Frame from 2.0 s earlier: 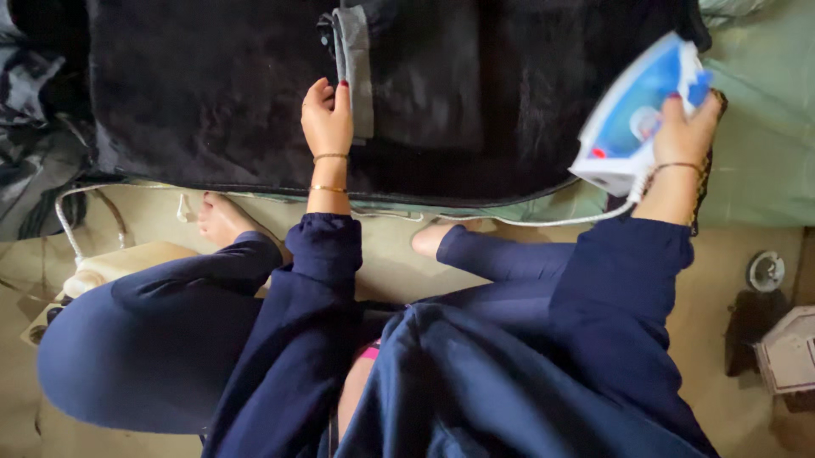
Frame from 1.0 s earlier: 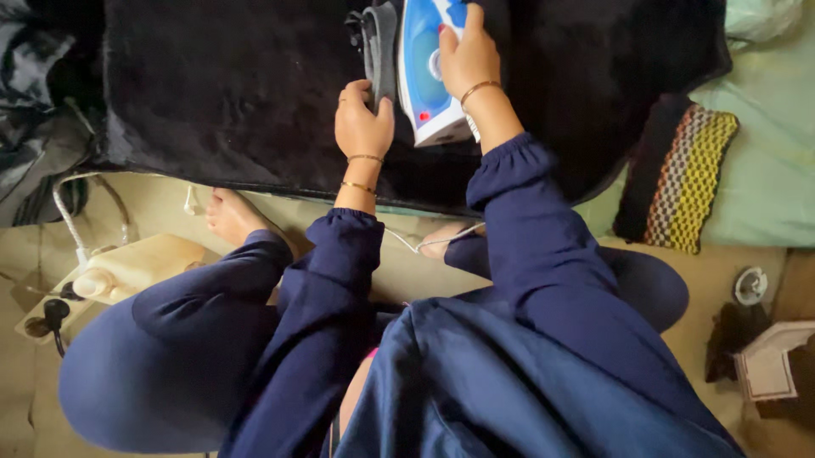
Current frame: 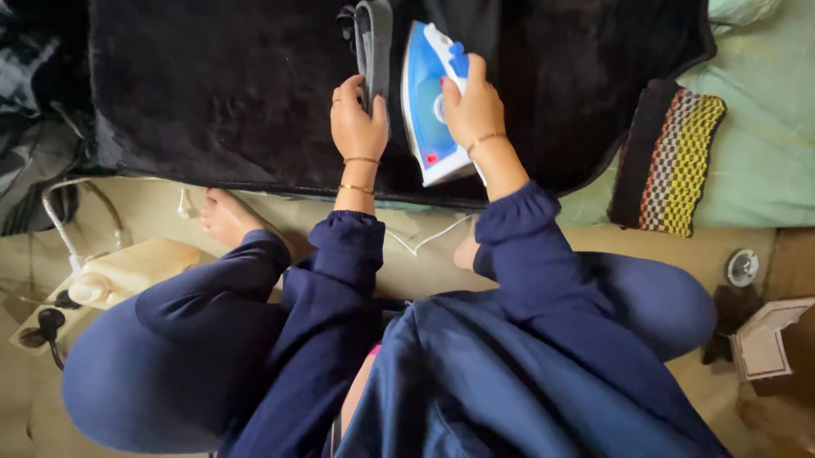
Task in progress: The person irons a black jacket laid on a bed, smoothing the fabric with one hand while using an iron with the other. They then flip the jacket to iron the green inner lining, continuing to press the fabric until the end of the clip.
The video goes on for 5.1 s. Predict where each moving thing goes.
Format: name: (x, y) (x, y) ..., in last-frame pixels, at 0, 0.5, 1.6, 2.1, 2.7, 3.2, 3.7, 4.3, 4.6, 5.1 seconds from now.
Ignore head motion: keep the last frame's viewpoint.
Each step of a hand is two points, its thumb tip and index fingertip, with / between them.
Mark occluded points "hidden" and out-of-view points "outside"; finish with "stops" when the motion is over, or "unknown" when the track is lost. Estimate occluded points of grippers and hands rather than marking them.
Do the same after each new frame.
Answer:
blue and white steam iron: (438, 107) (430, 92) (448, 45) (469, 119) (479, 32) (496, 104) (490, 47) (473, 50) (476, 65) (472, 89)
right hand: (444, 80)/(464, 58) (438, 65)/(462, 40) (452, 11)/outside (475, 99)/(500, 77) outside (507, 78)/(524, 79) (502, 13)/(520, 16) (481, 15)/(496, 18) (482, 32)/(502, 29) (478, 58)/(495, 56)

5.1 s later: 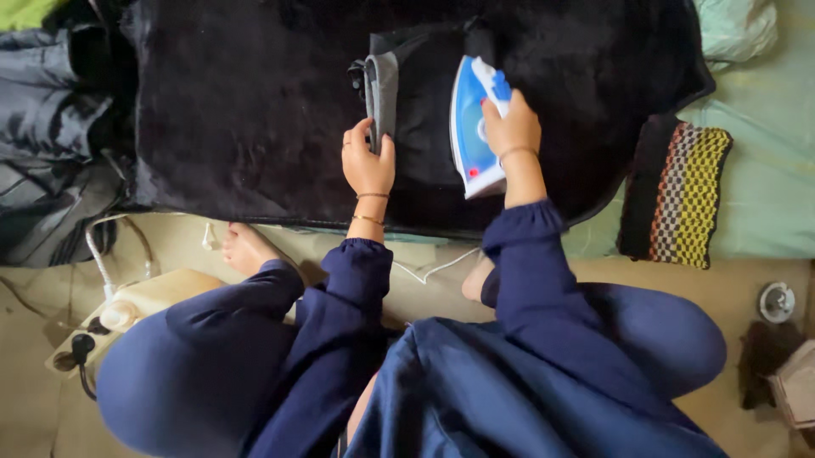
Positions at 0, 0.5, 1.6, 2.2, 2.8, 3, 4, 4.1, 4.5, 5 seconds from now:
blue and white steam iron: (480, 129) (480, 128) (502, 150) (461, 170) (459, 167) (461, 170) (419, 165) (423, 159) (426, 163) (434, 162)
left hand: (386, 135)/(370, 119) (389, 134)/(371, 118) (384, 132)/(366, 117) (379, 132)/(372, 120) (382, 139)/(374, 131) (382, 141)/(375, 132) (295, 118)/(294, 110) (295, 121)/(295, 111) stops
right hand: (484, 101)/(501, 98) (484, 102)/(499, 99) (505, 134)/(514, 128) (465, 174)/(488, 154) (459, 172)/(488, 154) (459, 178)/(484, 158) (418, 173)/(447, 152) (418, 164)/(451, 144) (427, 174)/(456, 151) (433, 171)/(460, 147)

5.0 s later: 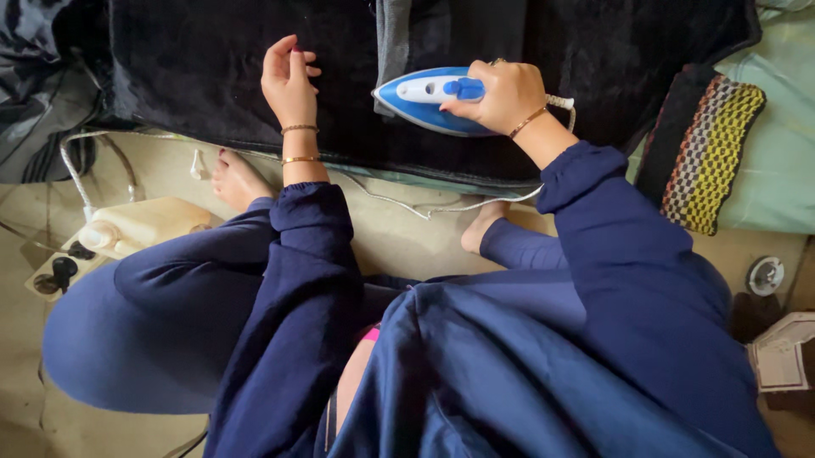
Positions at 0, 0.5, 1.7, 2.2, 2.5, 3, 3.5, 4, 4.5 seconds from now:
blue and white steam iron: (444, 99) (461, 105) (482, 84) (483, 85) (484, 84) (477, 80) (484, 82) (455, 66) (454, 35)
left hand: (296, 49)/(294, 37) (296, 47)/(294, 36) (393, 102)/(377, 92) (393, 100)/(375, 91) (392, 100)/(374, 90) (392, 100)/(374, 90) (391, 100)/(374, 88) (396, 104)/(379, 91) (394, 105)/(377, 96)
right hand: (442, 109)/(474, 84) (463, 115)/(491, 91) (479, 75)/(510, 66) (482, 77)/(511, 63) (479, 68)/(509, 64) (471, 63)/(499, 60) (484, 50)/(495, 56) (464, 19)/(473, 37) outside

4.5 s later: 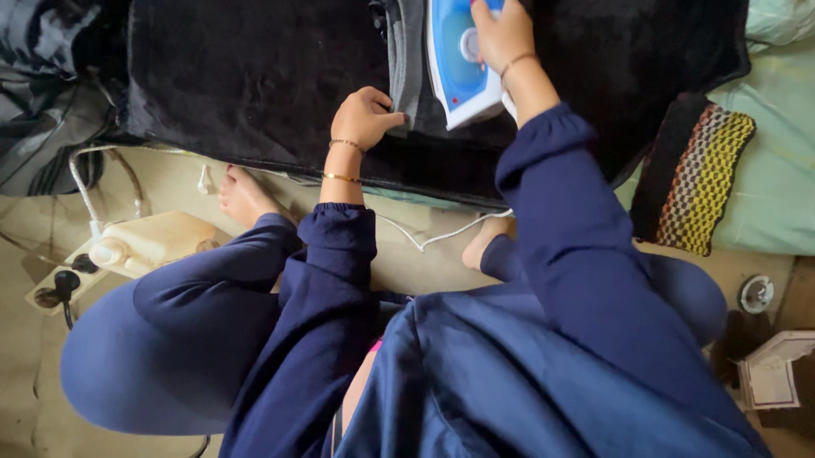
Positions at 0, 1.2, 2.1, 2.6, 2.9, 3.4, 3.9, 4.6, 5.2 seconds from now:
blue and white steam iron: (463, 53) (479, 36) (446, 31) (476, 82) (480, 87) (492, 66) (513, 65) (524, 163) (527, 118)
left hand: (403, 119)/(386, 109) (405, 118)/(389, 108) (401, 120)/(386, 109) (399, 118)/(385, 105) (415, 107)/(373, 75) (410, 97)/(378, 98) (412, 98)/(379, 95) (412, 91)/(381, 86) (410, 95)/(380, 87)
right hand: (474, 1)/(480, 14) outside outside (479, 46)/(502, 53) (489, 54)/(505, 61) (508, 18)/(528, 19) (535, 15)/(558, 17) (545, 139)/(556, 147) (549, 86)/(563, 98)

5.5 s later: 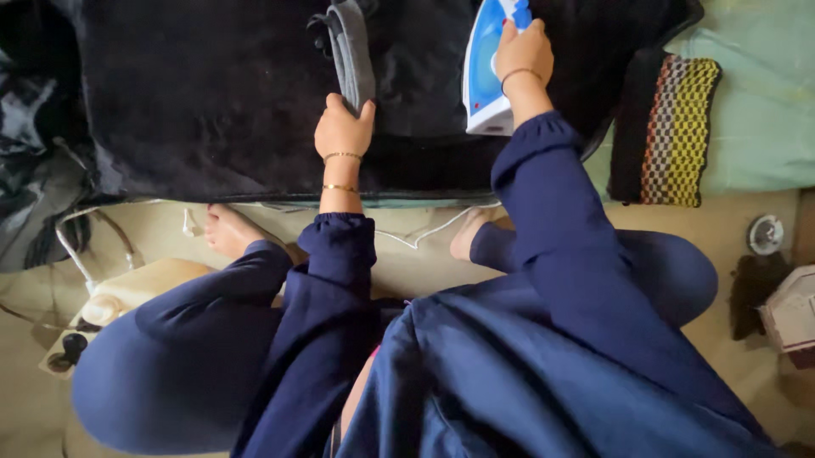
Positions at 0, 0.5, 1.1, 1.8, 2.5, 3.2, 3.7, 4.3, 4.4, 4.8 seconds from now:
blue and white steam iron: (493, 66) (472, 71) (469, 34) (454, 67) (452, 50) (459, 51) (485, 78) (451, 75) (449, 75) (461, 83)
right hand: (510, 23)/(527, 34) (477, 31)/(499, 32) outside (457, 26)/(477, 31) (452, 41)/(459, 13) (452, 37)/(478, 21) (476, 64)/(501, 51) (444, 60)/(469, 47) (445, 64)/(469, 48) (456, 72)/(483, 60)

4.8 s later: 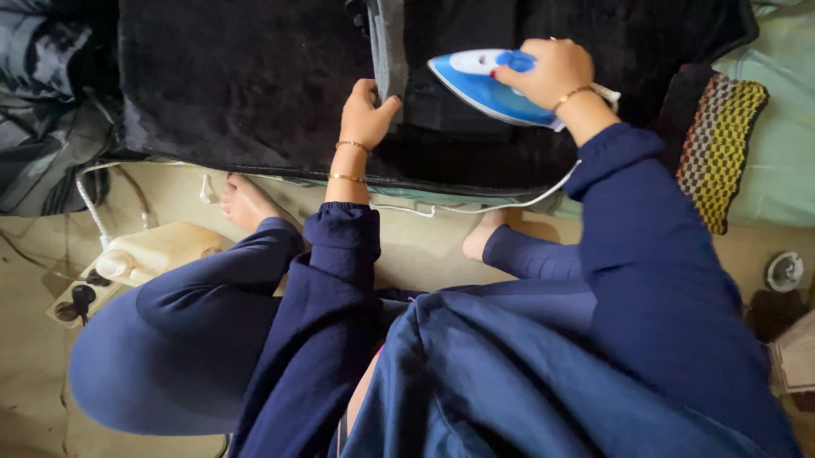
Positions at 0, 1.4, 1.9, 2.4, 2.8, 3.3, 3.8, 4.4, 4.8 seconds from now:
blue and white steam iron: (499, 85) (483, 95) (532, 111) (502, 114) (518, 123) (492, 122) (495, 126) (509, 126) (483, 132)
right hand: (496, 74)/(525, 64) (483, 88)/(508, 74) (536, 106)/(560, 96) (507, 113)/(535, 104) (523, 127)/(549, 117) (496, 126)/(525, 114) (500, 133)/(526, 120) (515, 128)/(543, 114) (490, 139)/(516, 125)

